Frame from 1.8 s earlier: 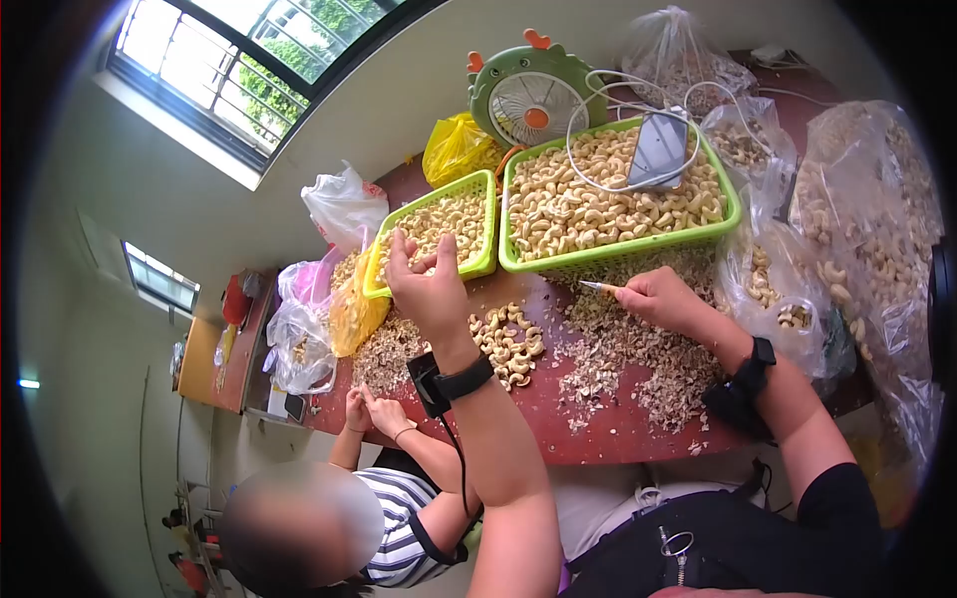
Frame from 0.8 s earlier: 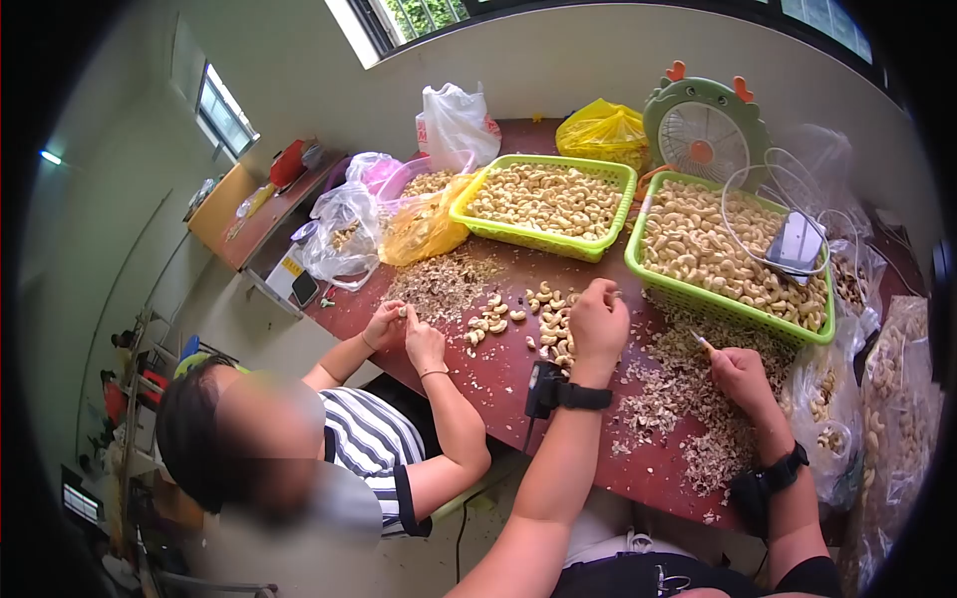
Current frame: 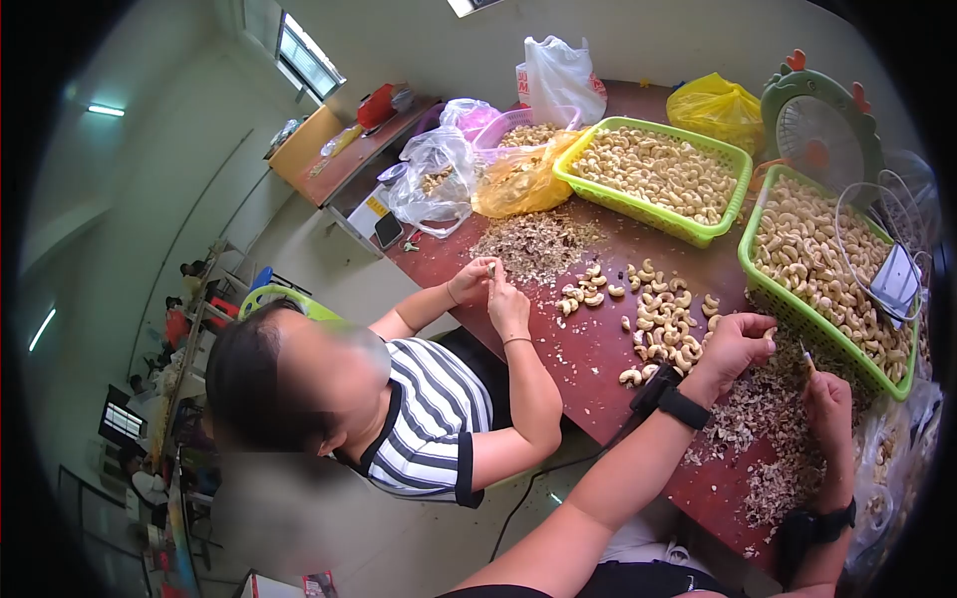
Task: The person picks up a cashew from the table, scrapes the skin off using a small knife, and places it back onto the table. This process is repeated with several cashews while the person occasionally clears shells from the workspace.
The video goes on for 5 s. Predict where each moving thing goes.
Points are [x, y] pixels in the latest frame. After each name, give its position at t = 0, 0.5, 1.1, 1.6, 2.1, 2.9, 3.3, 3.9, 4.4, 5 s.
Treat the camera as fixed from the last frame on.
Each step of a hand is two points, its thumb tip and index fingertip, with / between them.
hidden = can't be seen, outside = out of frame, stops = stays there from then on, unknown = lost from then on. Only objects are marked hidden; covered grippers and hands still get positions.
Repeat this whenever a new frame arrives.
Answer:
cashew nut: [770, 333] [786, 343] [795, 340] [799, 345] [801, 353] stops
left hand: [774, 345]/[774, 322] [786, 347]/[785, 338] [790, 345]/[792, 336] [797, 356]/[804, 336] [798, 364]/[807, 339] [801, 364]/[808, 345] [799, 365]/[801, 348] [800, 367]/[798, 351] [798, 363]/[801, 342] [794, 364]/[797, 351]
right hand: [817, 371]/[809, 401] [823, 369]/[813, 398] [822, 371]/[813, 399] [817, 380]/[806, 407] [812, 384]/[803, 408] [813, 384]/[805, 399] [808, 389]/[802, 401] stops

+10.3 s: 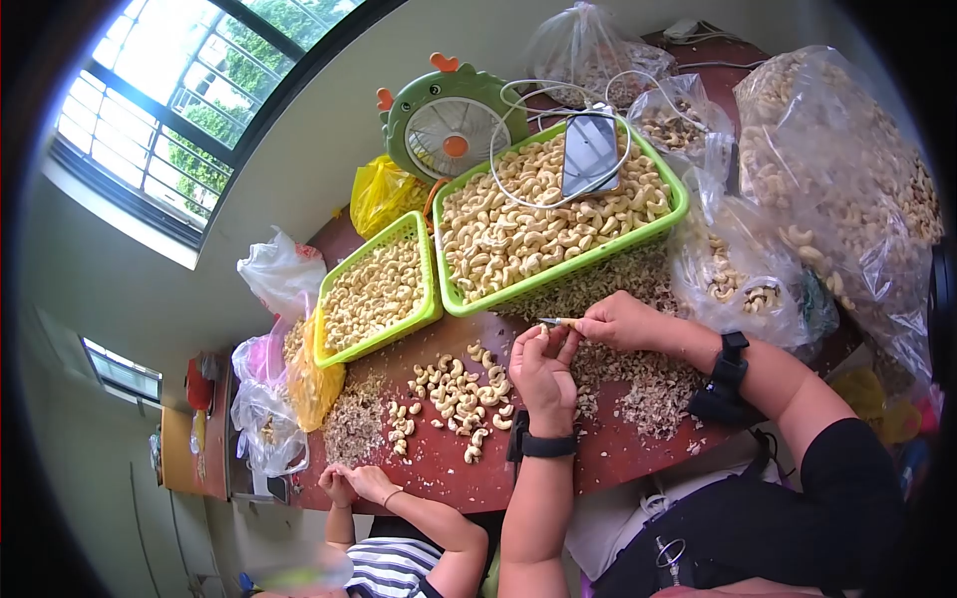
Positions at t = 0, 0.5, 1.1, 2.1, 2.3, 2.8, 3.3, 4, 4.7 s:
cashew nut: [543, 329] [546, 321] [543, 324] [544, 324] [544, 323] [545, 323] [541, 322] [535, 321] [515, 329]
left hand: [543, 337]/[540, 328] [543, 331]/[540, 324] [544, 334]/[534, 323] [542, 334]/[535, 324] [541, 334]/[536, 322] [542, 336]/[535, 326] [535, 333]/[534, 322] [534, 334]/[529, 325] [507, 337]/[503, 318]

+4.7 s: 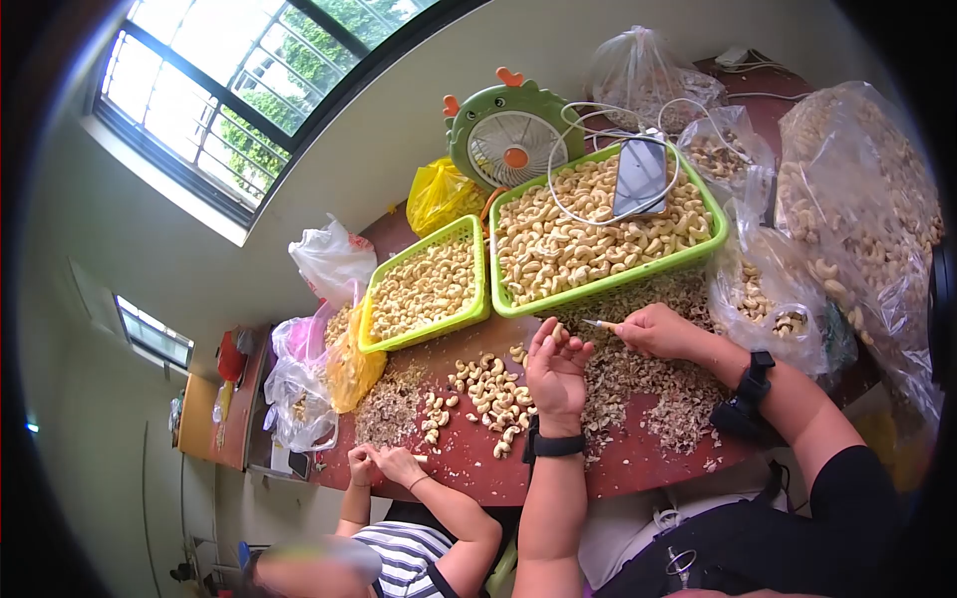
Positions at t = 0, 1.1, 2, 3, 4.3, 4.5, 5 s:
left hand: [551, 340]/[549, 322] [529, 370]/[528, 364] [562, 344]/[562, 330] [590, 342]/[575, 335] [579, 343]/[574, 327] [581, 343]/[576, 327] [584, 344]/[578, 333]

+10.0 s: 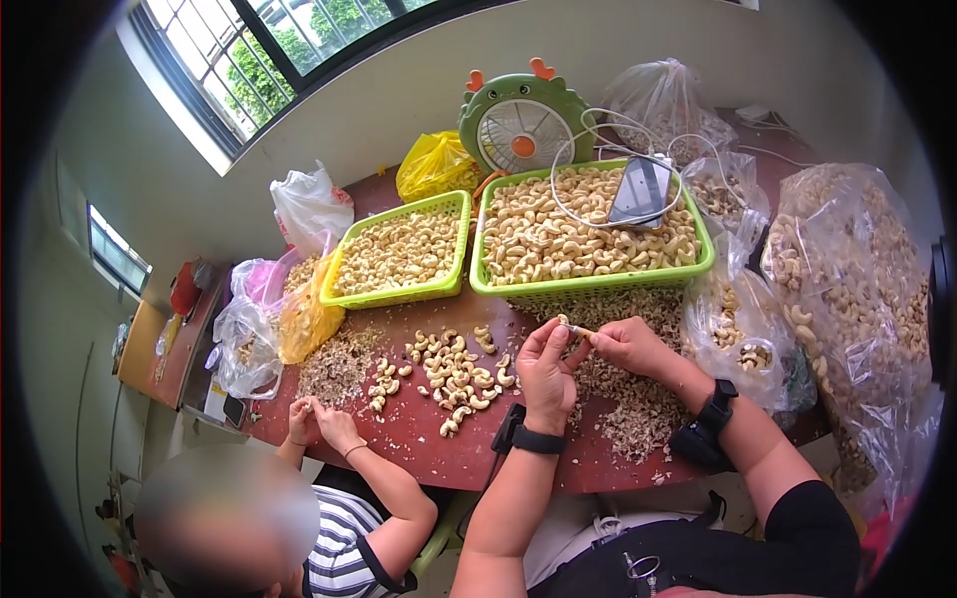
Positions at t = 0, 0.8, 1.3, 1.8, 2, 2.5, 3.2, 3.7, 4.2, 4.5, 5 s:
small knife: [583, 330] [583, 328] [581, 332] [572, 334] [572, 333] [573, 336] [575, 338] [572, 349] [572, 344] [577, 332] [571, 335]
cashew nut: [564, 320] [568, 320] [550, 321] [412, 315] [398, 282] hidden hidden hidden hidden hidden hidden
left hand: [560, 331]/[559, 322] [560, 330]/[567, 320] [545, 329]/[548, 319] [427, 323]/[393, 313] [407, 284]/[393, 281] [502, 328]/[497, 321] [563, 346]/[561, 315] [564, 357]/[564, 329] [553, 346]/[552, 328] [549, 341]/[544, 328] [557, 349]/[552, 317]

